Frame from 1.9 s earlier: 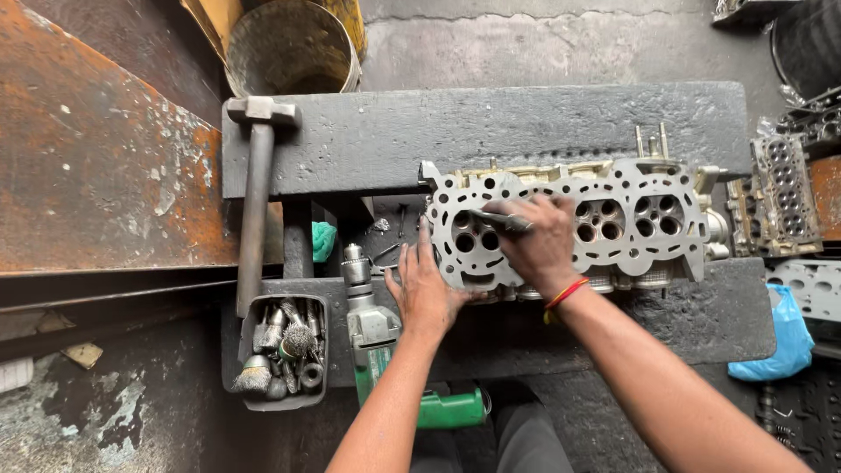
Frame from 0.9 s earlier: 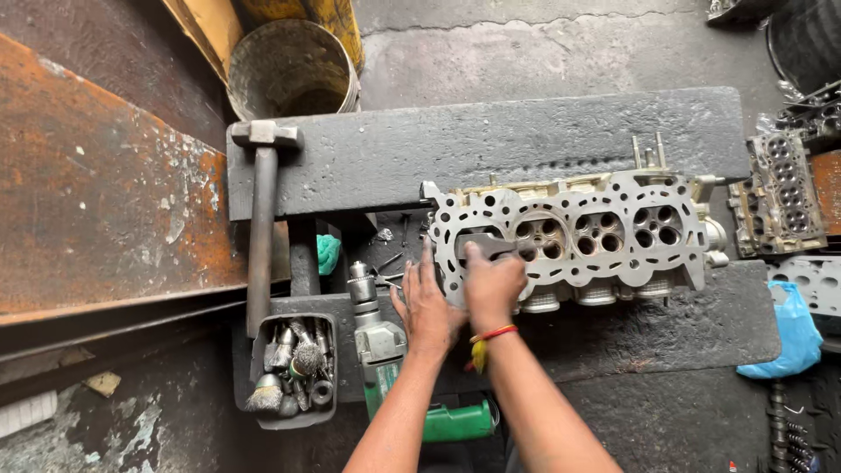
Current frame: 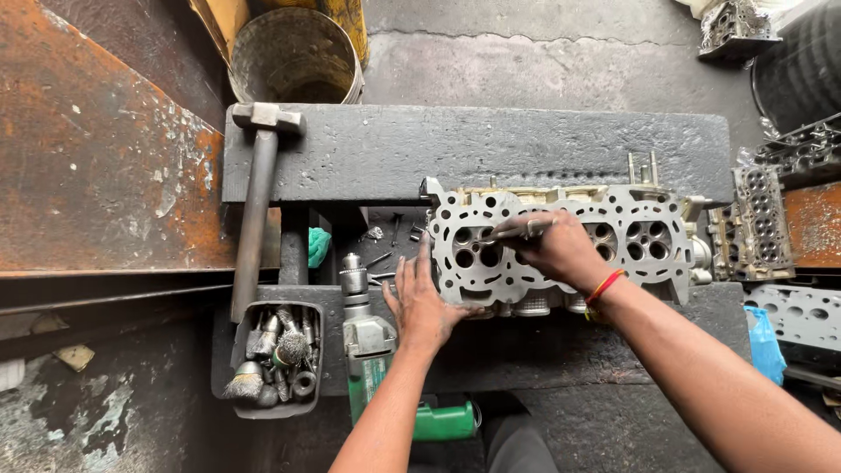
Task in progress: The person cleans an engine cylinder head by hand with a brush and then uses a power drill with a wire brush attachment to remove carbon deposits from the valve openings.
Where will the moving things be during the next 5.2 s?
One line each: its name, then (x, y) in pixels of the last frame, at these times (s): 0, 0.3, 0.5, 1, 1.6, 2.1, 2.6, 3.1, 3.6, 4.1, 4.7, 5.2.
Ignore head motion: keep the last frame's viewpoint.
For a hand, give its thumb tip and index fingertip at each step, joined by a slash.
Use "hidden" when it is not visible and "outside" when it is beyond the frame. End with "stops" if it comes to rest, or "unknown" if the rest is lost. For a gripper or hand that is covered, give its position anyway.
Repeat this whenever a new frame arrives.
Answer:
flat metal scraper: (515, 231) (511, 217) (504, 215) (521, 220) (526, 250) (491, 229) (490, 227) (493, 223) (489, 247) (492, 238) (501, 221) (523, 247)
right hand: (509, 246)/(500, 231) (508, 238)/(507, 227) (499, 239)/(503, 230) (507, 230)/(517, 218) (504, 250)/(519, 273) (493, 245)/(506, 233) (489, 234)/(480, 236) (483, 237)/(497, 231) (471, 254)/(476, 255) (480, 245)/(490, 241) (494, 231)/(504, 230) (500, 249)/(508, 270)

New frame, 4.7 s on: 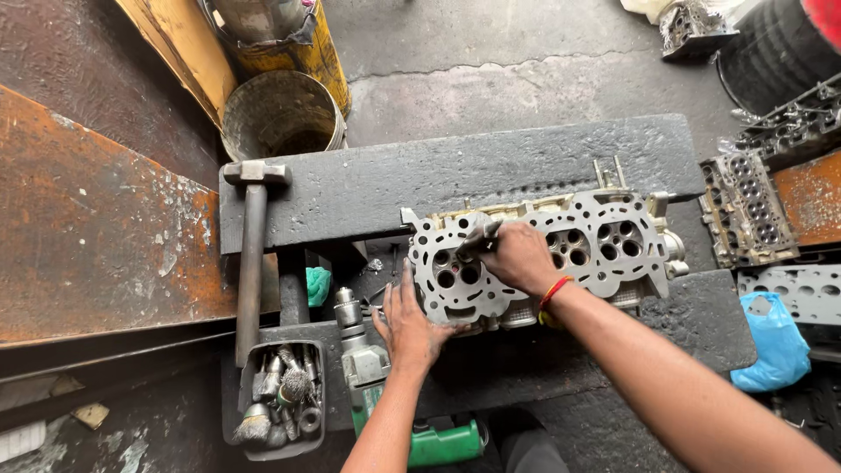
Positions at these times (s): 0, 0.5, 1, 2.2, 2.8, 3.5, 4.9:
flat metal scraper: (478, 240) (504, 262) (480, 245) (468, 243) (472, 239) (478, 246) (467, 255)
left hand: (468, 330)/(403, 262) (466, 331)/(402, 264) (472, 323)/(403, 256) (452, 317)/(400, 262) (460, 323)/(404, 267) (470, 330)/(404, 270) (458, 320)/(403, 259)
right hand: (473, 250)/(483, 248) (481, 267)/(493, 285) (480, 254)/(480, 239) (474, 263)/(491, 243) (471, 268)/(484, 251) (477, 261)/(499, 247) (462, 264)/(464, 253)

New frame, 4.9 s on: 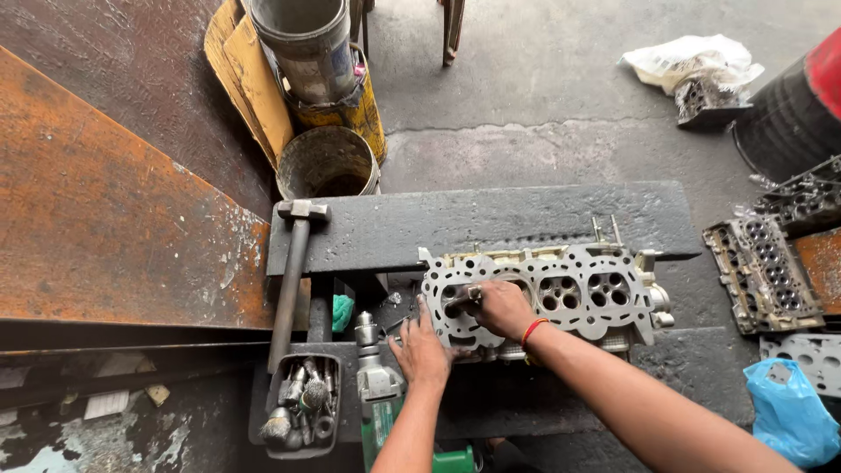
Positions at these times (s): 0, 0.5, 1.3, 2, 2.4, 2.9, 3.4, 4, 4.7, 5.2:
flat metal scraper: (467, 297) (466, 292) (487, 292) (464, 299) (542, 441) (632, 407) stops
green power drill: (382, 411) (382, 411) (382, 411) (382, 411) (382, 411) (382, 411) (376, 418) (374, 405) outside outside
wire brush drill attachment: hidden hidden hidden hidden hidden hidden hidden hidden (369, 336) (507, 355)
left hand: (456, 352)/(414, 296) (451, 354)/(411, 298) (451, 359)/(409, 302) (454, 354)/(410, 297) (446, 388)/(415, 342) outside (313, 376)/(286, 382) (318, 372)/(289, 371) (365, 345)/(395, 319) (516, 375)/(517, 320)
right hand: (461, 304)/(464, 295) (454, 300)/(462, 299) (471, 302)/(478, 291) (466, 307)/(460, 296) (574, 456)/(576, 440) outside/(463, 434) (417, 465)/(409, 431) (414, 469)/(411, 439) outside outside

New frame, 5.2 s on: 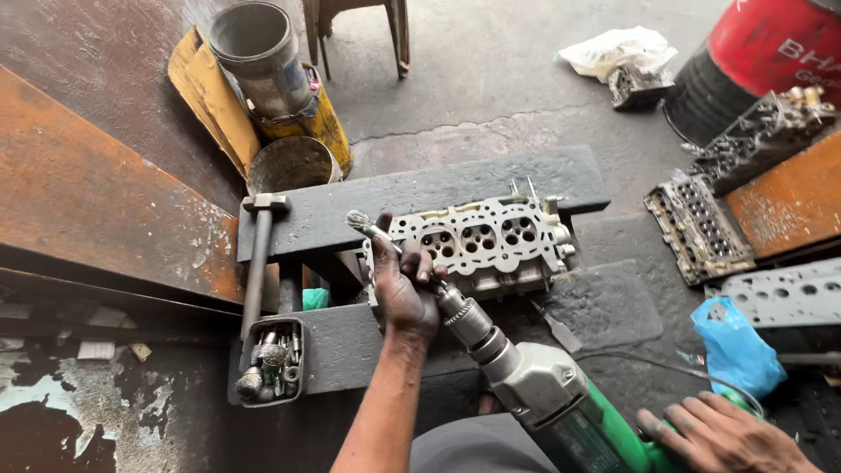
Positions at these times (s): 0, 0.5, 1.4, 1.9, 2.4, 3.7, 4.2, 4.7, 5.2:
green power drill: (572, 418) (577, 387) (498, 366) (466, 354) (470, 354) (468, 300) (496, 366) (510, 369) (502, 371)
wire brush drill attachment: (374, 234) (430, 221) (423, 222) (410, 205) (411, 174) (421, 119) (435, 223) (451, 226) (444, 227)
left hand: (374, 240)/(386, 215) (436, 232)/(455, 219) (457, 267)/(457, 274) (437, 245)/(438, 251) (444, 223)/(446, 229) (455, 193)/(454, 194) (470, 265)/(469, 268) (487, 271)/(487, 274) (480, 269)/(474, 273)
right hand: (687, 435)/(651, 411) (677, 412)/(648, 384) (593, 440)/(567, 408) (562, 439)/(537, 392) (562, 438)/(544, 390) (536, 376)/(517, 333) (576, 436)/(548, 384) (596, 452)/(560, 384) (589, 454)/(553, 390)

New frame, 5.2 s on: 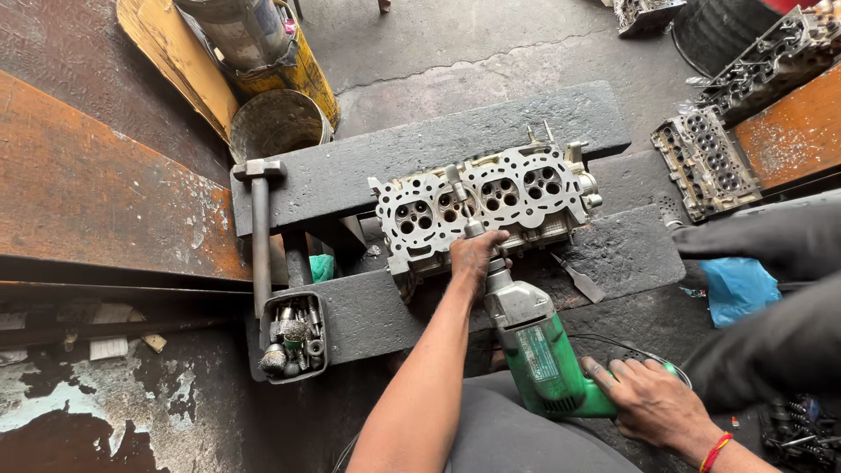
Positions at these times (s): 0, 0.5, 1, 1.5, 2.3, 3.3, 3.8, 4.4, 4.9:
green power drill: (534, 340) (531, 334) (469, 289) (442, 232) (441, 215) (455, 199) (518, 210) (455, 259) (454, 286)
wire brush drill attachment: (459, 189) (448, 191) (384, 224) hidden hidden (378, 224) (390, 220) stops
left hand: (504, 234)/(497, 239) (490, 231)/(492, 239) (415, 229)/(429, 231) (400, 204)/(431, 202) (390, 215)/(427, 190) (396, 208)/(431, 190) (424, 203)/(472, 187) (410, 217)/(437, 219) (415, 224)/(427, 229)
right hand: (627, 415)/(587, 354) (621, 419)/(575, 351) (552, 371)/(515, 260) (512, 258)/(463, 186) (496, 199)/(436, 168) (527, 185)/(450, 151) (592, 233)/(527, 163) (531, 305)/(479, 219) (490, 358)/(498, 268)

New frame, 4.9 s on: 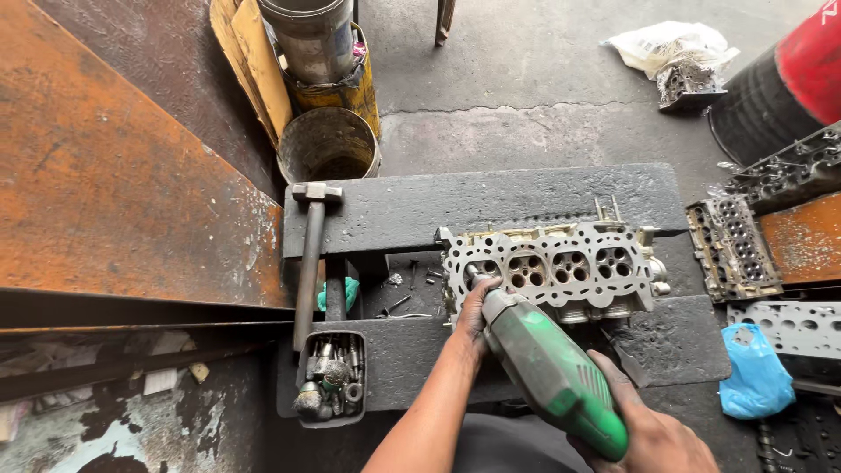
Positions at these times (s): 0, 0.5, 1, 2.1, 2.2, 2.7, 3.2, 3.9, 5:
green power drill: (541, 355) (527, 365) (564, 305) (524, 338) (517, 337) (518, 344) (539, 329) (587, 369) (489, 337)
wire brush drill attachment: (473, 272) (480, 269) (476, 268) (492, 253) (501, 252) (501, 257) (501, 263) (500, 270) (497, 249)
left hand: (498, 277)/(506, 283) (504, 286)/(510, 293) (506, 259)/(531, 259) (498, 265)/(519, 283) (502, 263)/(515, 278) (496, 271)/(516, 288) (489, 270)/(511, 276) (530, 290)/(554, 303) (491, 265)/(504, 278)
right hand: (587, 449)/(602, 349) (574, 429)/(571, 357) (629, 383)/(618, 288) (584, 439)/(587, 329) (561, 426)/(578, 338) (571, 454)/(582, 334) (609, 405)/(586, 292) (677, 466)/(670, 370) (539, 428)/(551, 356)

